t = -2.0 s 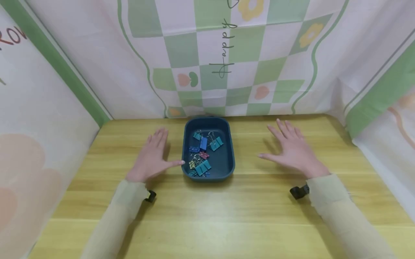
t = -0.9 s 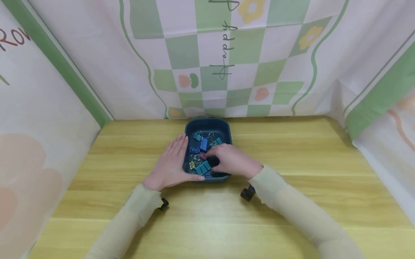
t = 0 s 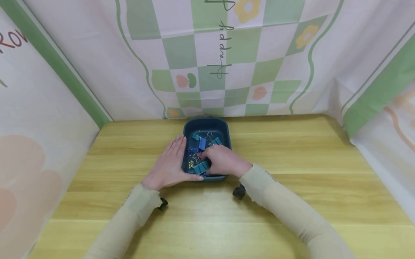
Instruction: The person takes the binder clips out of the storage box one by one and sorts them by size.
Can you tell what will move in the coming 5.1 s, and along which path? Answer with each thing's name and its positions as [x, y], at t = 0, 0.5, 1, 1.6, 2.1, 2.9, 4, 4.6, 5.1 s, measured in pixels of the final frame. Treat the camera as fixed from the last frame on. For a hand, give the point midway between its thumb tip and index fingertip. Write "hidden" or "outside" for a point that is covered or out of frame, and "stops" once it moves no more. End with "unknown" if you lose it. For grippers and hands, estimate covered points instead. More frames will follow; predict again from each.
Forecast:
large teal binder clip: [201, 168] [204, 161] [212, 147] [236, 128] [244, 129] [243, 135] stops
right hand: [211, 167] [216, 161] [224, 148] [248, 129] [256, 130] [254, 136] [235, 127] [212, 143] [211, 143]

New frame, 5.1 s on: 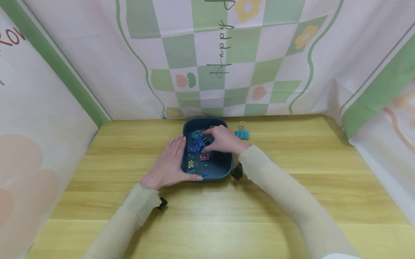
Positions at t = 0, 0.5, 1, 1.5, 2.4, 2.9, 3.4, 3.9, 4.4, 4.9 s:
large blue binder clip: [199, 144] [197, 145] [198, 150] [198, 150] [199, 150] [202, 142] [216, 131] [240, 122] [261, 122] [268, 132]
right hand: [210, 143] [209, 143] [210, 151] [209, 151] [211, 152] [214, 144] [230, 133] [252, 125] [274, 125] [281, 133]

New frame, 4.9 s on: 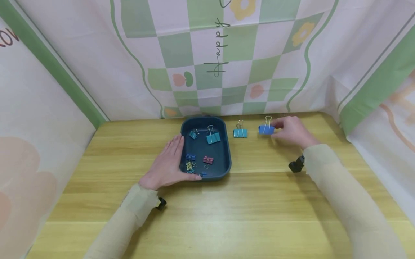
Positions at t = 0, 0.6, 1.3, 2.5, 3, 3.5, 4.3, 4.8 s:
large teal binder clip: [214, 137] [214, 137] [214, 137] [214, 137] [212, 138] [208, 143] [204, 147] [204, 149]
right hand: [280, 131] [279, 135] [277, 124] [227, 133] [221, 131] [215, 138] [216, 147] [216, 151]

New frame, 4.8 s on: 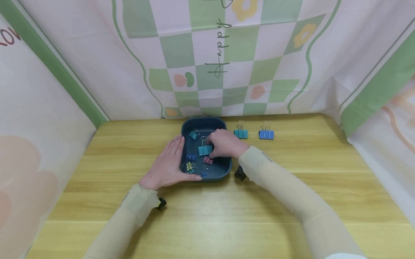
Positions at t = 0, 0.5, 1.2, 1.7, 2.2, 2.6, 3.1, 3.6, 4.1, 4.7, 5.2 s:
large teal binder clip: [205, 150] [204, 145] [229, 128] [259, 120] [278, 122] [288, 129] [291, 134] stops
right hand: [217, 152] [217, 148] [242, 130] [271, 122] [290, 124] [299, 132] [303, 137] [301, 124] [268, 117] [225, 148] [214, 168]

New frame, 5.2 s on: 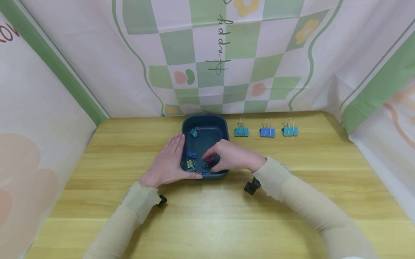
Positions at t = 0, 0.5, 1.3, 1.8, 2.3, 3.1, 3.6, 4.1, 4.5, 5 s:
small pink binder clip: [209, 158] hidden hidden [205, 145] [206, 150] [211, 134] [229, 120] [246, 121] [247, 133] [244, 146]
small blue binder clip: [205, 173] [203, 172] [200, 165] stops
right hand: [215, 166] [210, 172] [207, 160] [208, 147] [215, 150] [221, 136] [239, 123] [254, 124] [257, 136] [253, 148]

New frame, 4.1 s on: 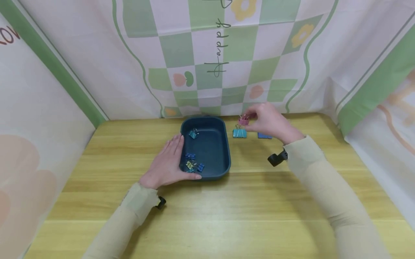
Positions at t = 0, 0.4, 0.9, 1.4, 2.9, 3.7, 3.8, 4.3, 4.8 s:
small pink binder clip: [244, 122] [246, 134] [242, 147] [242, 148] hidden [242, 148] stops
right hand: [252, 125] [255, 137] [251, 149] [251, 147] [217, 142] [203, 154] [202, 155] [200, 157] [199, 158]

